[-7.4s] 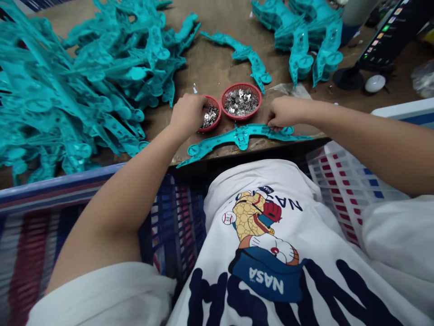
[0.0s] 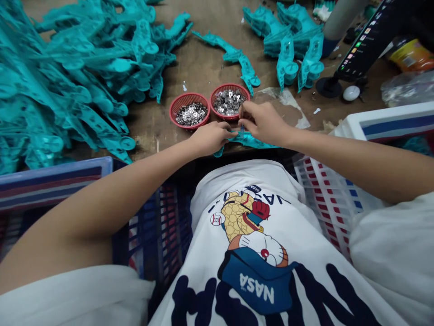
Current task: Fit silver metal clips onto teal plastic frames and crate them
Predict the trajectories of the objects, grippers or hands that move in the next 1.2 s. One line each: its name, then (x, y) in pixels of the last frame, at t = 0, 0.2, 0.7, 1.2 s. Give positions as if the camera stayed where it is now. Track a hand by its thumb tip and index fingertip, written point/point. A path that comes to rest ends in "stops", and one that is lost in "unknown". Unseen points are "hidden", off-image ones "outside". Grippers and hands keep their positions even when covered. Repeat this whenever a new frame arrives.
thin metal pick tool: (241, 116) (242, 115) (245, 114) (253, 119)
right hand: (234, 123)/(232, 117) (237, 124)/(232, 116) (234, 128)/(234, 120) (251, 115)/(248, 115)

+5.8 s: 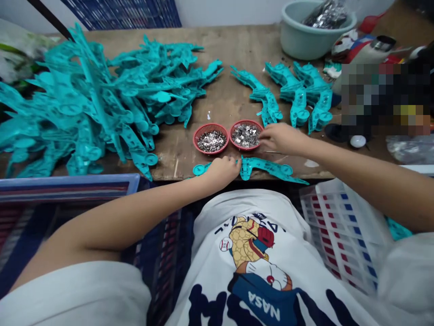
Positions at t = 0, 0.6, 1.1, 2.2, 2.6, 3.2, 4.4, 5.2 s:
left hand: (231, 166)/(235, 163) (212, 146)/(215, 146) (220, 142)/(219, 137) (217, 144)/(221, 144) unknown
right hand: (256, 136)/(253, 138) (250, 134)/(250, 134) (253, 132)/(252, 131) (264, 159)/(273, 156) (268, 160)/(275, 158) (256, 154)/(259, 150) (266, 163)/(262, 167) (266, 167)/(265, 169)

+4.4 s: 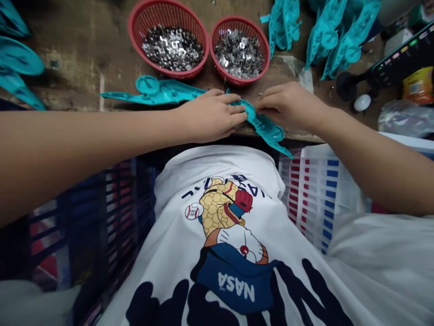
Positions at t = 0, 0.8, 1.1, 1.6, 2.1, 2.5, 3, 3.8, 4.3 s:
left hand: (231, 130)/(248, 123) (238, 132)/(245, 125) (237, 132)/(245, 125) (238, 131)/(245, 125) (237, 132)/(244, 126) (235, 132)/(244, 126) (236, 128)/(237, 120) (223, 112)/(236, 107) (221, 112)/(239, 95)
right hand: (257, 111)/(250, 117) (256, 117)/(253, 122) (256, 116)/(253, 116) (255, 118)/(255, 117) (257, 116)/(255, 113) (251, 116)/(253, 114) (283, 88)/(276, 86) (260, 119)/(256, 122) (265, 112)/(264, 112)

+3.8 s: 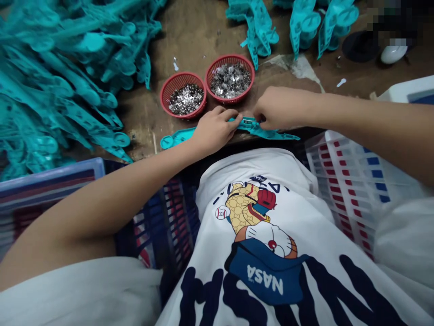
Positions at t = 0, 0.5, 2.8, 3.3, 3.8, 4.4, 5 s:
teal plastic frame: (234, 125) (232, 123) (124, 39) (142, 50) (138, 42) outside outside
thin metal pick tool: (258, 100) (257, 100) (273, 109) stops
left hand: (231, 128)/(242, 119) (230, 128)/(241, 109) unknown
right hand: (264, 121)/(262, 125) (266, 114)/(264, 114) (158, 94)/(157, 107) (156, 75)/(159, 78) unknown

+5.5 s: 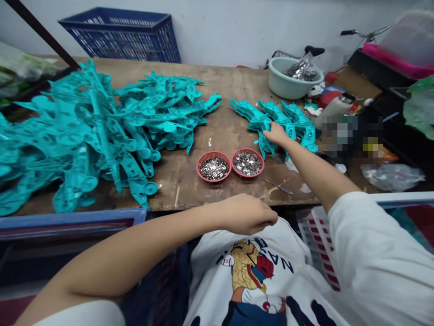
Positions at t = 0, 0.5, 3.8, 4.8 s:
right hand: (264, 133)/(268, 126) (255, 141)/(267, 125) unknown

